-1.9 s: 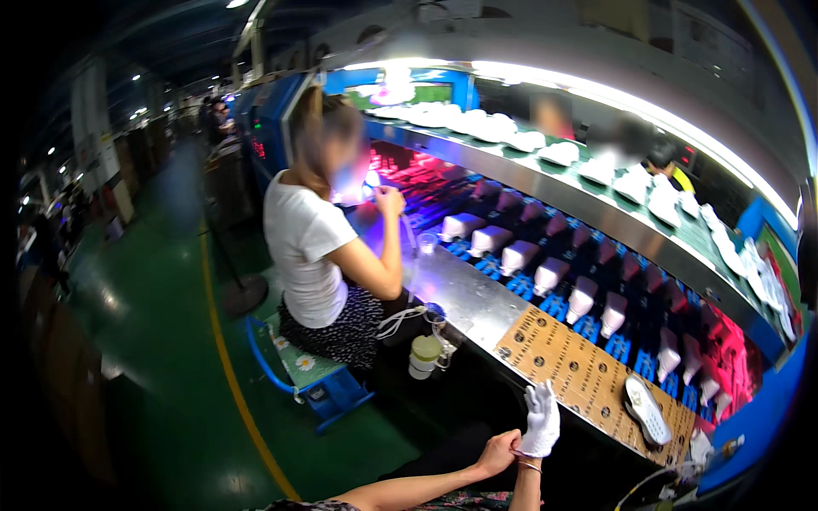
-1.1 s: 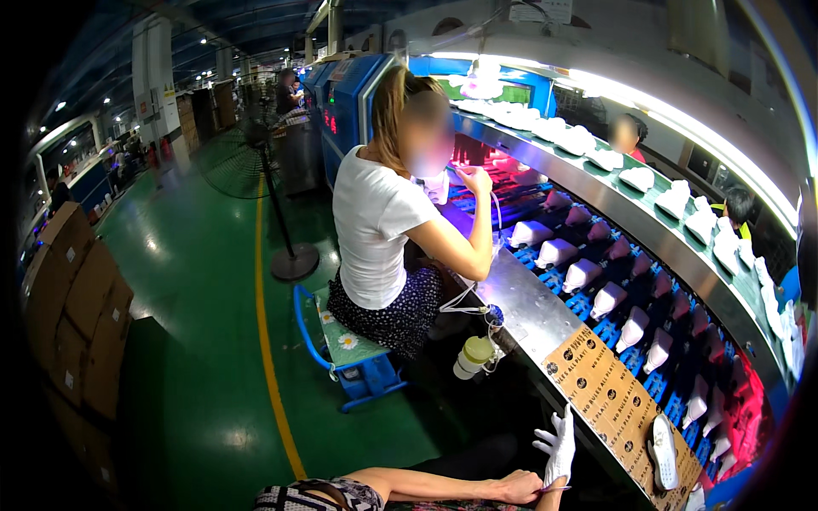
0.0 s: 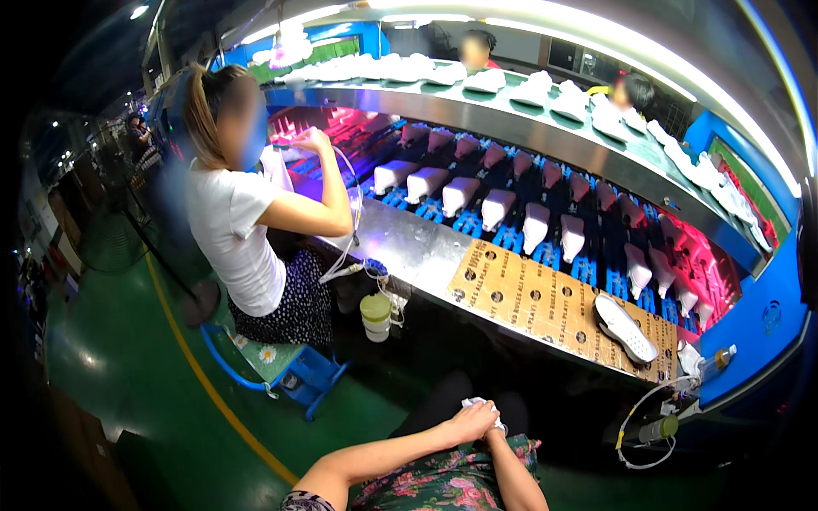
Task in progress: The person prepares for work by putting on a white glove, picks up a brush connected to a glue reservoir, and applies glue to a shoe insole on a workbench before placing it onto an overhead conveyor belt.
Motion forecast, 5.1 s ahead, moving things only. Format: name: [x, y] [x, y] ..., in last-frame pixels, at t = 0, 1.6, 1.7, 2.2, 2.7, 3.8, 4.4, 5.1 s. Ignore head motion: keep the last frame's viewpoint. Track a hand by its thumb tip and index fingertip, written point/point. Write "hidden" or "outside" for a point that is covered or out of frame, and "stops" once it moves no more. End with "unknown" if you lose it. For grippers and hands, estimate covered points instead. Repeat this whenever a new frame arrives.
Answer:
left hand: [486, 426]/[491, 417] [497, 429]/[495, 423] [483, 432]/[488, 425] [483, 426]/[490, 422] [481, 441]/[485, 438] [473, 409]/[468, 404] [485, 403]/[480, 394] [513, 428]/[516, 425]
right hand: [468, 391]/[473, 383] [455, 413]/[473, 389] [451, 410]/[469, 385] [438, 407]/[455, 377] [428, 413]/[438, 385] [478, 355]/[483, 342] [526, 335]/[518, 323] [562, 352]/[558, 331]

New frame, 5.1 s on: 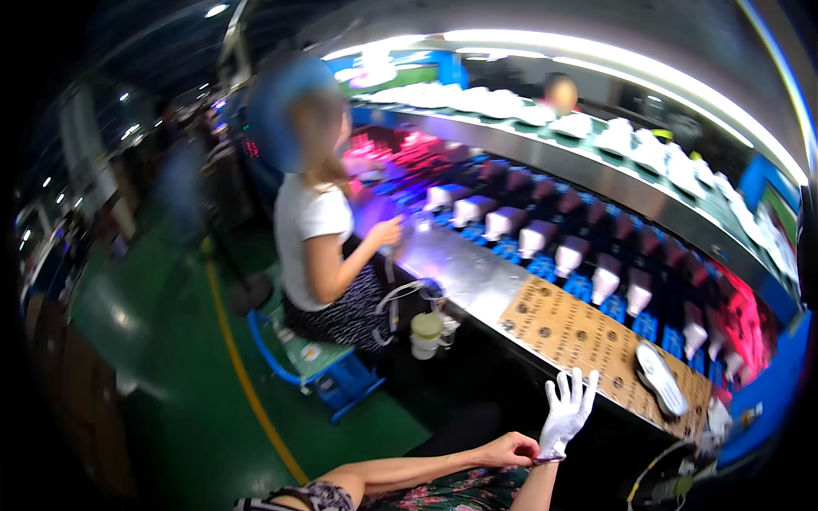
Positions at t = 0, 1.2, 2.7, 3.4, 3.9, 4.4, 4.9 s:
left hand: [529, 464]/[533, 461] [518, 455]/[519, 448] [518, 463]/[529, 450] [512, 441]/[515, 429] [519, 408]/[528, 391] [518, 412]/[519, 396] [526, 422]/[532, 404]
right hand: [592, 393]/[593, 373] [515, 400]/[527, 393] [613, 397]/[586, 356] [586, 392]/[577, 359] [501, 400]/[522, 363] [499, 404]/[515, 365] [528, 394]/[535, 365]

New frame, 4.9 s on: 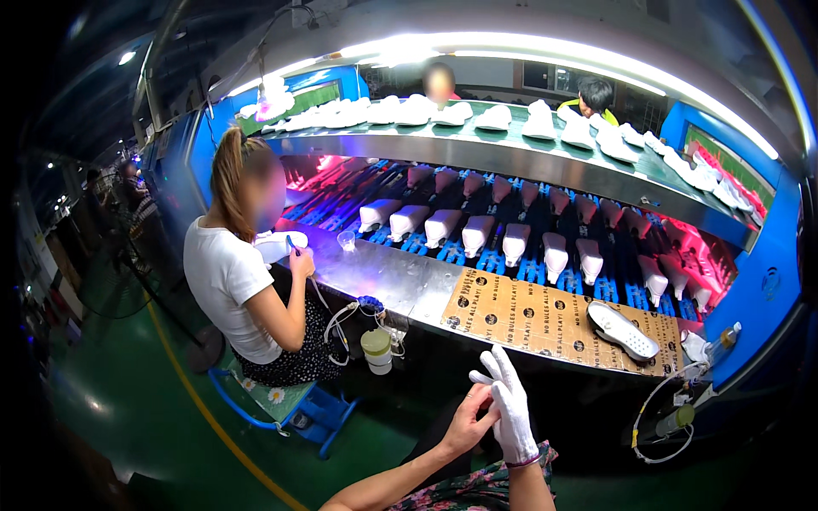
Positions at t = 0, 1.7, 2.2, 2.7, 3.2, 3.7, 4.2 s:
right hand: [496, 383]/[496, 353] outside [543, 504]/[538, 510] [572, 444]/[573, 447] [564, 453]/[568, 445] [546, 457]/[552, 456] [568, 433]/[573, 425]

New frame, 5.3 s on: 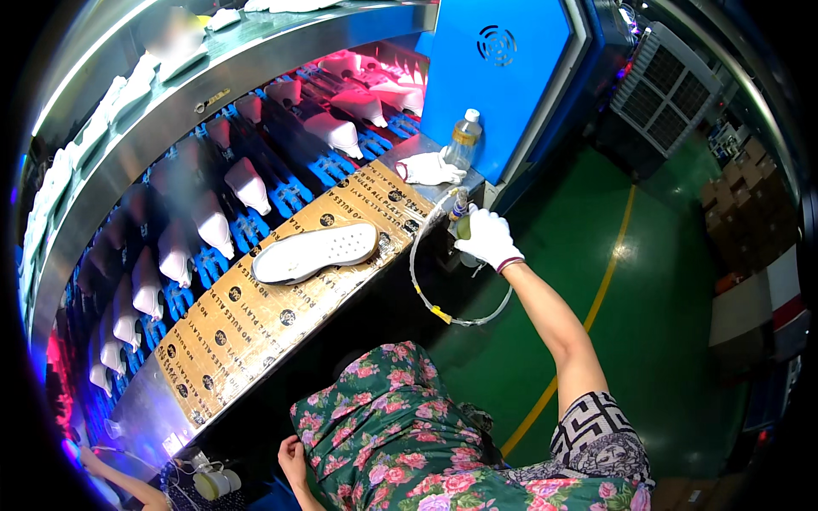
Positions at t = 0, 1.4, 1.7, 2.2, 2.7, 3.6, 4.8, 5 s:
white shoe sole: [316, 252] [316, 252] [316, 252] [316, 252] [316, 252] [313, 270] stops
black-handled glue brush with tube: hidden [487, 241] [491, 238] [501, 248] [506, 254] [502, 259] stops
left hand: [298, 445]/[295, 439] [327, 436]/[319, 426] [312, 423]/[310, 414] [245, 308]/[231, 293] [250, 274]/[231, 263] [270, 317]/[254, 297] [268, 324]/[252, 306] [268, 323]/[252, 306]
right hand: [462, 244]/[475, 211] [485, 242]/[490, 242] [503, 240]/[506, 241] [515, 254]/[514, 261] [519, 261]/[522, 271] [516, 268]/[508, 267] [509, 274]/[503, 268] [510, 273]/[504, 267]

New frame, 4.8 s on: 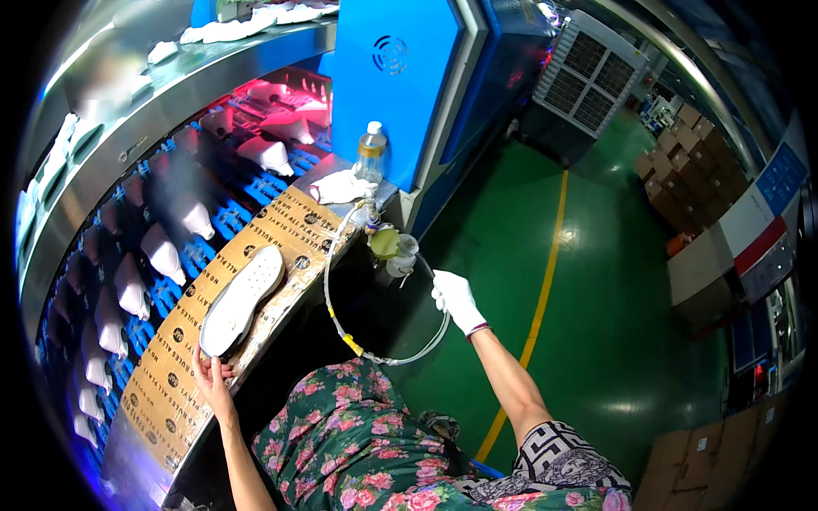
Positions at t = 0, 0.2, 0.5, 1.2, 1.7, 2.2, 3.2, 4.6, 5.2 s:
black-handled glue brush with tube: [426, 266] [427, 266] [427, 266] [430, 265] [428, 266] [430, 268] [432, 264] [351, 262] [241, 317]
left hand: [214, 359]/[197, 343] [214, 357]/[197, 343] [213, 356]/[198, 342] [224, 349]/[204, 331] [243, 349]/[218, 323] [248, 352]/[221, 323] [252, 343]/[222, 320] [287, 331]/[276, 317] [253, 324]/[259, 313]
right hand: [436, 279]/[431, 274] [438, 278]/[433, 273] [440, 278]/[434, 272] [440, 278]/[436, 272] [438, 280]/[433, 274] [440, 281]/[435, 274] [443, 279]/[437, 272] [377, 285]/[368, 269] [306, 313]/[299, 295]

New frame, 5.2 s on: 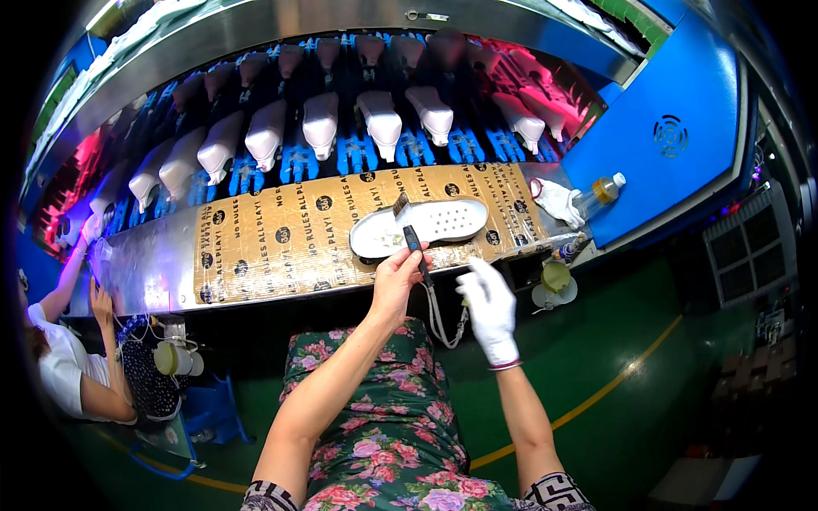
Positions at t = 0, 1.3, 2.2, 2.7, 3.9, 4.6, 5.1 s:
black-handled glue brush with tube: [410, 235] [389, 240] [396, 238] [400, 235] [408, 245] stops
left hand: [418, 250]/[428, 245] [383, 249]/[418, 246] [393, 245]/[422, 242] [398, 241]/[428, 244] [389, 249]/[407, 232] [388, 251]/[395, 236] [387, 247]/[393, 232]
right hand: [473, 281]/[478, 261] [556, 286]/[576, 267] [406, 357]/[401, 349] [410, 297]/[423, 262] [413, 275]/[416, 255] stops

